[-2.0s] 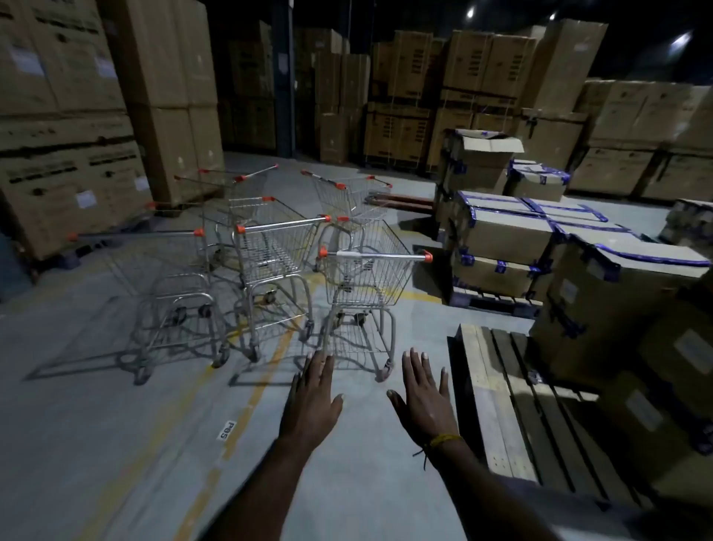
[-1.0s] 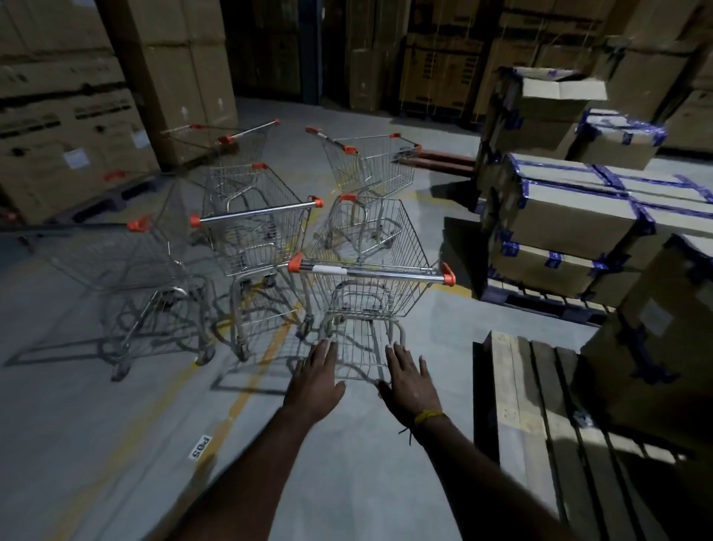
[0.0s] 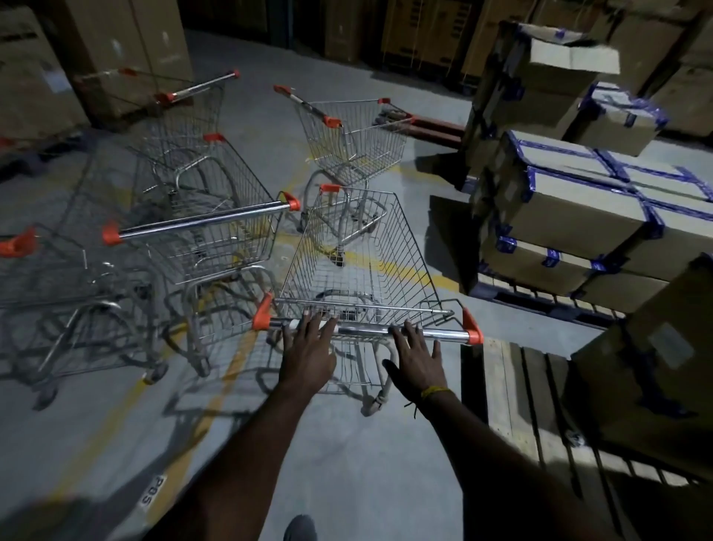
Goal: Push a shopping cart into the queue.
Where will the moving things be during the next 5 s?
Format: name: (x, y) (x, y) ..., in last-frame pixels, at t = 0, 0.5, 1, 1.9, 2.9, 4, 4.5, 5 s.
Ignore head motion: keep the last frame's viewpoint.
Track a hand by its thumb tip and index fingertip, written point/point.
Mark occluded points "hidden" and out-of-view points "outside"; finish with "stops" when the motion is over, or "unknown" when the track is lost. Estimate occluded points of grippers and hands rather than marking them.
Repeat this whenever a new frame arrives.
metal shopping cart with red corners: (356, 279) (352, 289) (341, 340) (266, 482) outside hidden hidden hidden
left hand: (331, 353)/(331, 316) (336, 369)/(339, 339) (374, 504)/(362, 472) outside unknown
right hand: (385, 356)/(395, 321) (395, 367)/(398, 343) (466, 478)/(447, 455) outside unknown

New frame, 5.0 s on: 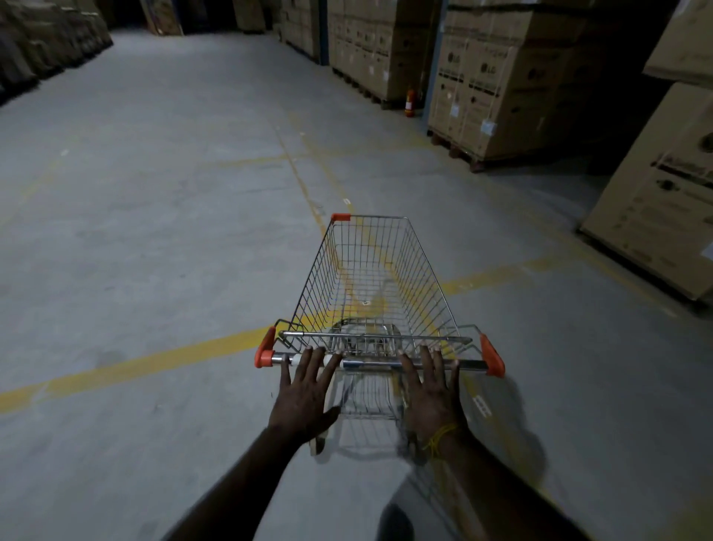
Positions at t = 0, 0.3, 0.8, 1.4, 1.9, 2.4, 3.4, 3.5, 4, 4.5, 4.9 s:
metal shopping cart with red corners: (371, 301) (367, 235) (342, 180) (325, 136) (327, 111) (318, 98) (331, 78) (332, 76) (336, 71) (336, 70) (330, 77)
left hand: (339, 424)/(332, 362) (350, 326)/(339, 282) (335, 241)/(325, 211) (316, 186)/(311, 162) (319, 151)/(315, 132) (311, 131)/(308, 115) (314, 103)/(314, 90) (315, 101)/(316, 89) (318, 94)/(321, 83) (320, 93)/(323, 84) (327, 98)/(334, 93)
right hand: (410, 406)/(408, 347) (403, 313)/(399, 271) (370, 244)/(369, 208) (348, 189)/(344, 162) (347, 155)/(342, 134) (335, 138)/(333, 125) (327, 116)/(333, 102) (326, 110)/(334, 97) (328, 97)/(334, 85) (328, 92)/(335, 85) (330, 97)/(339, 93)

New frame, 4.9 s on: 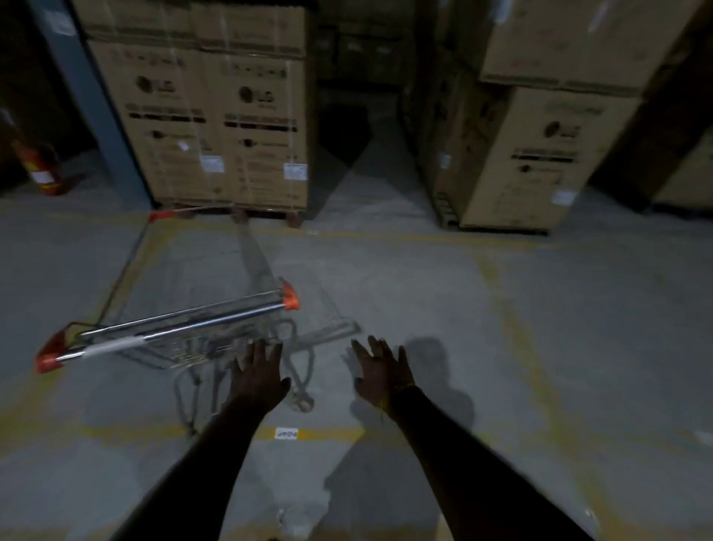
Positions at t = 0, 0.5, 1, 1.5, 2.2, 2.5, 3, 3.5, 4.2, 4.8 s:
left hand: (291, 376)/(278, 339) (613, 512)/(613, 459) outside outside outside outside outside outside outside outside
right hand: (356, 377)/(356, 337) outside outside outside outside outside outside outside outside outside

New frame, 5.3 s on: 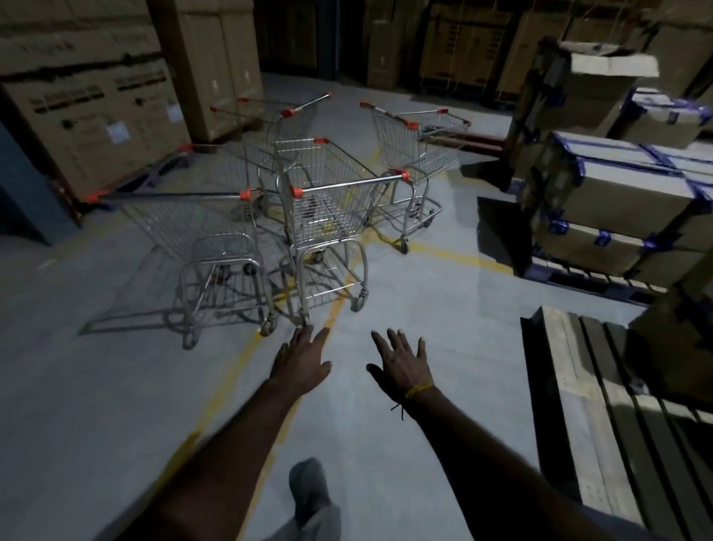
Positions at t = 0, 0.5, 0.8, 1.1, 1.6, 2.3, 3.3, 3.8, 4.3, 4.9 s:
metal shopping cart with red corners: (328, 214) (328, 214) (328, 214) (320, 202) (315, 204) (328, 226) (344, 265) (329, 307) (296, 385) (223, 528)
left hand: (330, 360)/(324, 324) (339, 242)/(336, 219) (344, 213)/(340, 192) (346, 198)/(337, 178) (352, 195)/(341, 187) (397, 233)/(382, 215) (487, 250)/(471, 243) (498, 279)/(480, 278) (497, 321)/(474, 324) (463, 386)/(436, 407)
right hand: (370, 361)/(377, 327) (368, 242)/(374, 220) (372, 214)/(375, 195) (372, 189)/(371, 172) (380, 193)/(376, 174) (424, 226)/(414, 195) (499, 249)/(471, 226) (489, 261)/(468, 242) (461, 282)/(440, 273) (411, 336)/(388, 341)

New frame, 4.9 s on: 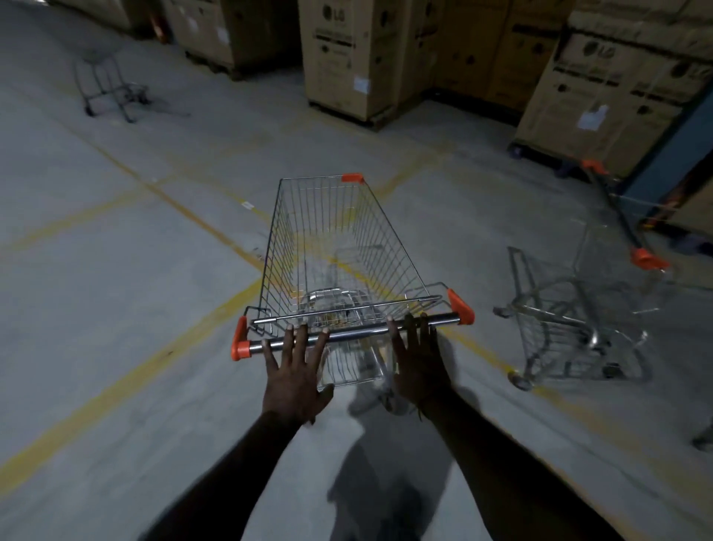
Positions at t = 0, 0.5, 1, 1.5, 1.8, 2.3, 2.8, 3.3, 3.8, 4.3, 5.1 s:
metal shopping cart with red corners: (334, 265) (311, 203) (273, 163) (228, 120) (213, 100) (194, 68) (164, 50) (138, 33) (123, 18) (104, 10) outside
left hand: (332, 397)/(319, 337) (323, 311)/(299, 271) (297, 250)/(272, 218) (251, 193)/(230, 159) (234, 169)/(215, 137) (213, 126)/(195, 103) (188, 102)/(170, 80) (157, 81)/(142, 60) (141, 61)/(127, 45) (119, 47)/(108, 32) (93, 31)/(87, 17)
right hand: (408, 379)/(393, 321) (376, 297)/(358, 248) (336, 231)/(320, 196) (287, 186)/(272, 154) (269, 163)/(254, 133) (244, 124)/(228, 98) (211, 96)/(200, 76) (184, 81)/(172, 62) (165, 63)/(154, 46) (143, 50)/(134, 33) (118, 33)/(112, 17)

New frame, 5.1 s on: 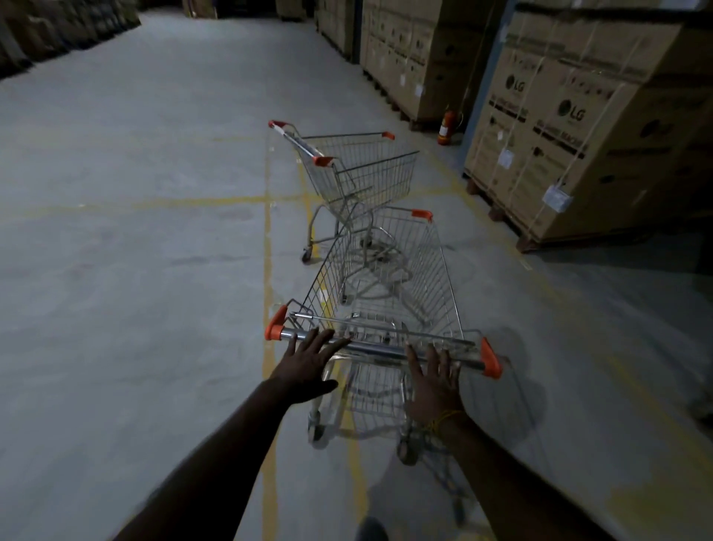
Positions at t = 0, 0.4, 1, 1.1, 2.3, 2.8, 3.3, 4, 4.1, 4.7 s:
metal shopping cart with red corners: (381, 292) (379, 226) (344, 176) (340, 173) (309, 234) hidden hidden hidden hidden hidden
left hand: (335, 383)/(345, 334) (337, 294)/(347, 262) (304, 225)/(318, 202) (300, 219)/(313, 197) (328, 396)/(367, 388) outside unknown
right hand: (405, 399)/(414, 341) (390, 317)/(399, 272) (338, 248)/(355, 218) (330, 244)/(347, 216) (318, 469)/(364, 476) outside unknown

